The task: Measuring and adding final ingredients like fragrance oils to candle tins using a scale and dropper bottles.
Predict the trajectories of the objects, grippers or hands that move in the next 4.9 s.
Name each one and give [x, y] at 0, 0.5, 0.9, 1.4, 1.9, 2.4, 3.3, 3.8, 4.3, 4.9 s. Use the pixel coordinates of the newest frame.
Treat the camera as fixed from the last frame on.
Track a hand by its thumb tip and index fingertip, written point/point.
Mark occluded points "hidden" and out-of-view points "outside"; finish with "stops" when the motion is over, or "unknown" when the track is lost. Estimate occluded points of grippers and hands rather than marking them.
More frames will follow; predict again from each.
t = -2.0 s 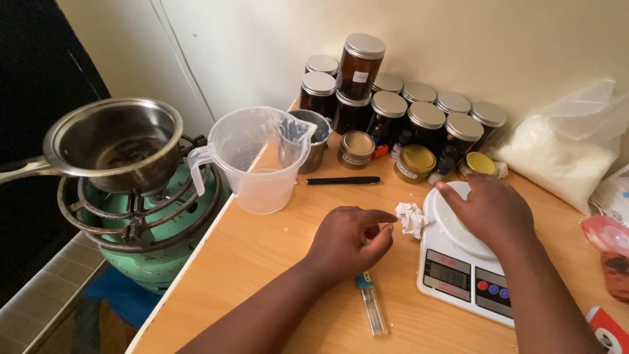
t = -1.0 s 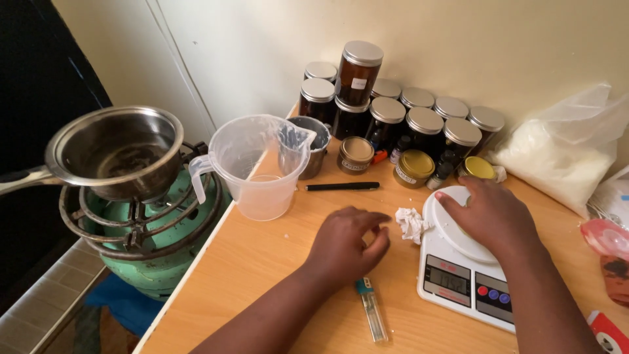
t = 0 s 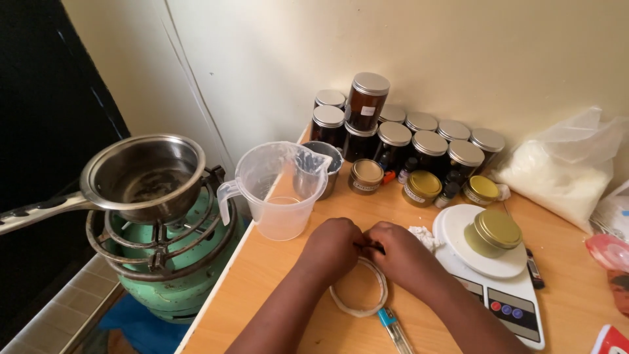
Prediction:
gold candle tin: [492, 234] [492, 234] [492, 234] [498, 226] [496, 227] [497, 228] [493, 232] [495, 232] [501, 232] [514, 234]
black pen: [365, 244] [385, 291] [407, 292] stops
left hand: [353, 248]/[366, 250] [365, 272]/[350, 269] [400, 257]/[400, 260] [412, 265]/[410, 265] [412, 266]/[410, 264] [413, 265]/[412, 262] [408, 265]/[404, 268] [407, 264]/[404, 267] [409, 264]/[408, 260] [408, 265]/[408, 263]
right hand: [367, 250]/[363, 249] [390, 278]/[390, 260] [493, 209]/[489, 198] [495, 254]/[470, 208] [500, 258]/[471, 209] [526, 248]/[466, 220] [523, 232]/[472, 235] [524, 230]/[470, 234] [525, 243]/[476, 231] [540, 250]/[493, 232]

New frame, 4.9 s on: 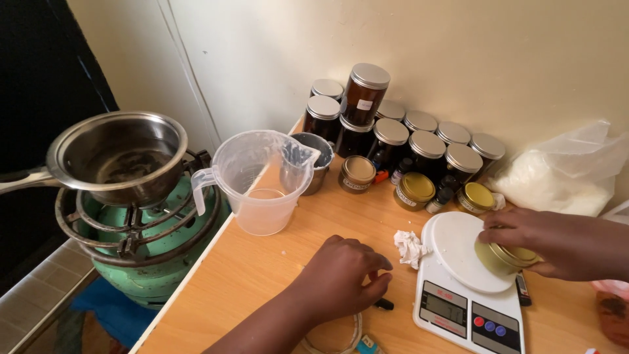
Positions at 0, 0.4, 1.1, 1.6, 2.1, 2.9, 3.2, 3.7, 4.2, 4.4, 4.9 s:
gold candle tin: [504, 253] [512, 257] [524, 256] [533, 251] [544, 247] [545, 241] [540, 238] stops
orange cloth: [613, 316] [613, 316] [613, 316] [613, 316] [613, 316] [613, 316] [613, 316] [613, 316] [613, 316] [627, 336] [548, 293]
left hand: [388, 276]/[389, 273] [387, 278]/[386, 277] [390, 281]/[386, 282] [392, 281]/[390, 279] [392, 281]/[390, 281] [391, 278]/[384, 274] [393, 279]/[387, 273] [397, 280]/[370, 288] [401, 273]/[380, 284] [395, 272]/[387, 277] [403, 262]/[401, 264]
right hand: [530, 269]/[483, 246] [534, 282]/[490, 243] [534, 281]/[507, 238] [536, 273]/[532, 238] [536, 255]/[558, 247] [521, 234]/[564, 241] [517, 230]/[554, 233] [520, 221]/[550, 234] [606, 306]/[615, 309] [598, 315]/[612, 322] [534, 241]/[542, 230]

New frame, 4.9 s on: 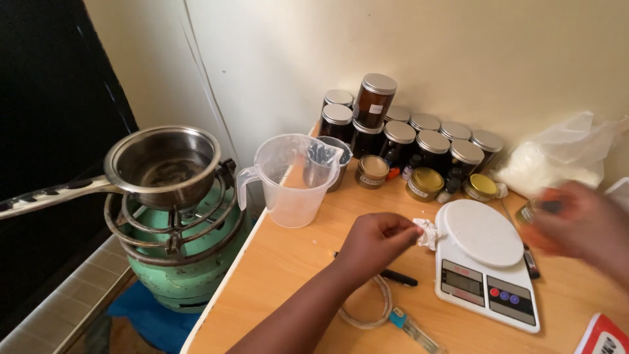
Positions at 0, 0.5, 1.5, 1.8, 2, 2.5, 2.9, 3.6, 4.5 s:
white tape roll: [365, 300] [365, 300] [365, 300] [365, 300] [365, 300] [365, 300] [365, 300] [365, 300] [387, 243]
orange cloth: [541, 234] [411, 234] [421, 251] [416, 222] [445, 248] [496, 241] [435, 268] [431, 223] [371, 201]
left hand: [421, 231]/[419, 235] [415, 229]/[386, 227] [411, 218]/[431, 218] [391, 201]/[417, 204] [431, 228]/[446, 211] [434, 271]/[469, 268] [432, 244]/[433, 208] [403, 208]/[404, 232] [368, 182]/[369, 196]
right hand: [531, 213]/[537, 203] [415, 237]/[421, 225] [400, 256]/[400, 231] [417, 253]/[411, 217] [442, 248]/[444, 204] [481, 236]/[459, 215] [442, 259]/[426, 234] [423, 240]/[425, 213] [384, 270]/[376, 262]

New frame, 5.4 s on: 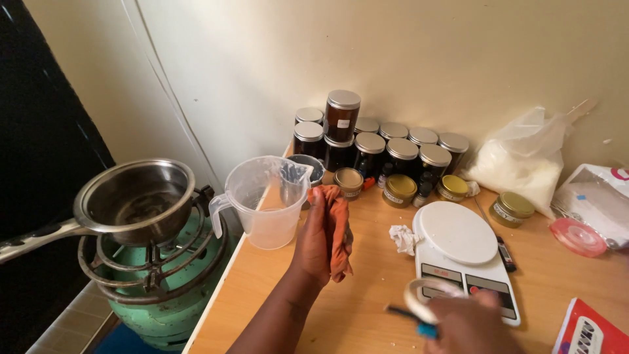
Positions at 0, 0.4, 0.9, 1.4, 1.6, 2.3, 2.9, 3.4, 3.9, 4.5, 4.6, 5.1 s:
black pen: [405, 314] [553, 250] [552, 282] stops
white tape roll: [435, 298] [567, 254] [573, 271] stops
clear lighter with blue top: [427, 329] [559, 262] [543, 262] stops
orange cloth: [336, 231] [354, 233] [383, 258] [399, 258] [396, 254] [358, 213] [297, 258] [270, 245] [351, 248] [350, 307] [360, 279] [291, 265]
clear plastic measuring jug: [267, 202] [267, 202] [267, 202] [267, 202] [266, 201] [217, 174] [230, 179] [228, 177] [228, 175] [226, 179] [224, 175] [230, 179]
left hand: [315, 190]/[351, 219] [355, 209]/[349, 220] [381, 235]/[383, 247] [220, 184]/[190, 173] [203, 185]/[223, 200] [162, 195]/[192, 222] [187, 199]/[211, 214] [185, 200]/[210, 211] [181, 195]/[209, 208] [178, 198]/[207, 209] [177, 198]/[205, 208] [171, 197]/[203, 211]
right hand: [432, 300]/[467, 300] [553, 269]/[566, 262] [391, 236]/[376, 226] [417, 222]/[395, 232] [414, 229]/[403, 238] [368, 232]/[361, 237] [312, 255]/[296, 253] [291, 255]/[266, 251] [343, 229]/[339, 236] [327, 308]/[338, 321] [337, 254]/[347, 274] [306, 263]/[296, 263]

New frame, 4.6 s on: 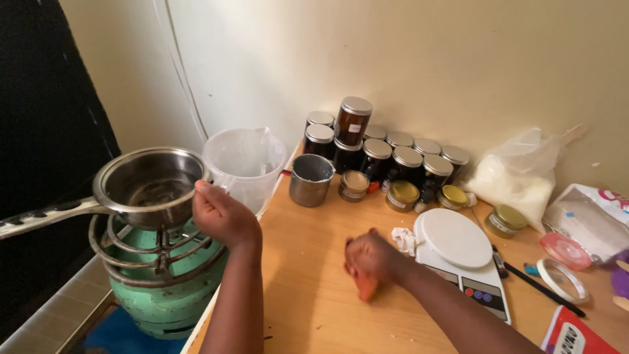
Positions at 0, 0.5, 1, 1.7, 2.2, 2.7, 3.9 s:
orange cloth: [365, 277] [300, 260] [372, 224] [359, 271] stops
clear plastic measuring jug: [245, 169] [251, 173] [272, 186] [249, 177] [250, 163] [243, 161] [310, 198]
small steel pouring cup: [311, 180] [311, 180] [311, 180] [311, 180] [310, 183] [317, 179] [328, 151]
left hand: [201, 187]/[225, 199] [197, 186]/[225, 201] [202, 185]/[223, 210] [192, 188]/[220, 208] [207, 185]/[235, 202] [206, 184]/[233, 197] [262, 182]/[277, 198]
right hand: [343, 253]/[352, 272] [314, 259]/[304, 259] [382, 205]/[366, 207] [341, 211]/[335, 201] [340, 172]/[325, 156] [338, 186]/[338, 184] [363, 164]/[360, 170]

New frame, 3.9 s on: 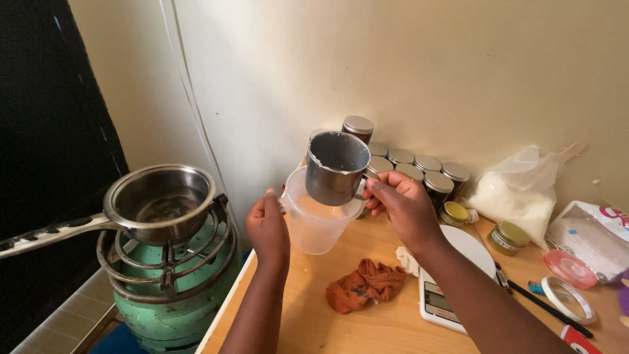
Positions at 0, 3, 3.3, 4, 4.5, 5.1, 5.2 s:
orange cloth: [366, 285] [366, 285] [366, 285] [340, 297] [335, 251] [290, 209] [289, 223]
clear plastic measuring jug: [318, 213] [319, 211] [320, 210] [280, 187] [243, 178] stops
small steel pouring cup: [336, 168] outside hidden hidden hidden hidden hidden
left hand: [272, 198]/[286, 214] [271, 202]/[279, 218] [272, 202]/[279, 218] [238, 198]/[243, 220] [218, 197]/[233, 214] [224, 196]/[235, 215] [224, 196]/[235, 215]

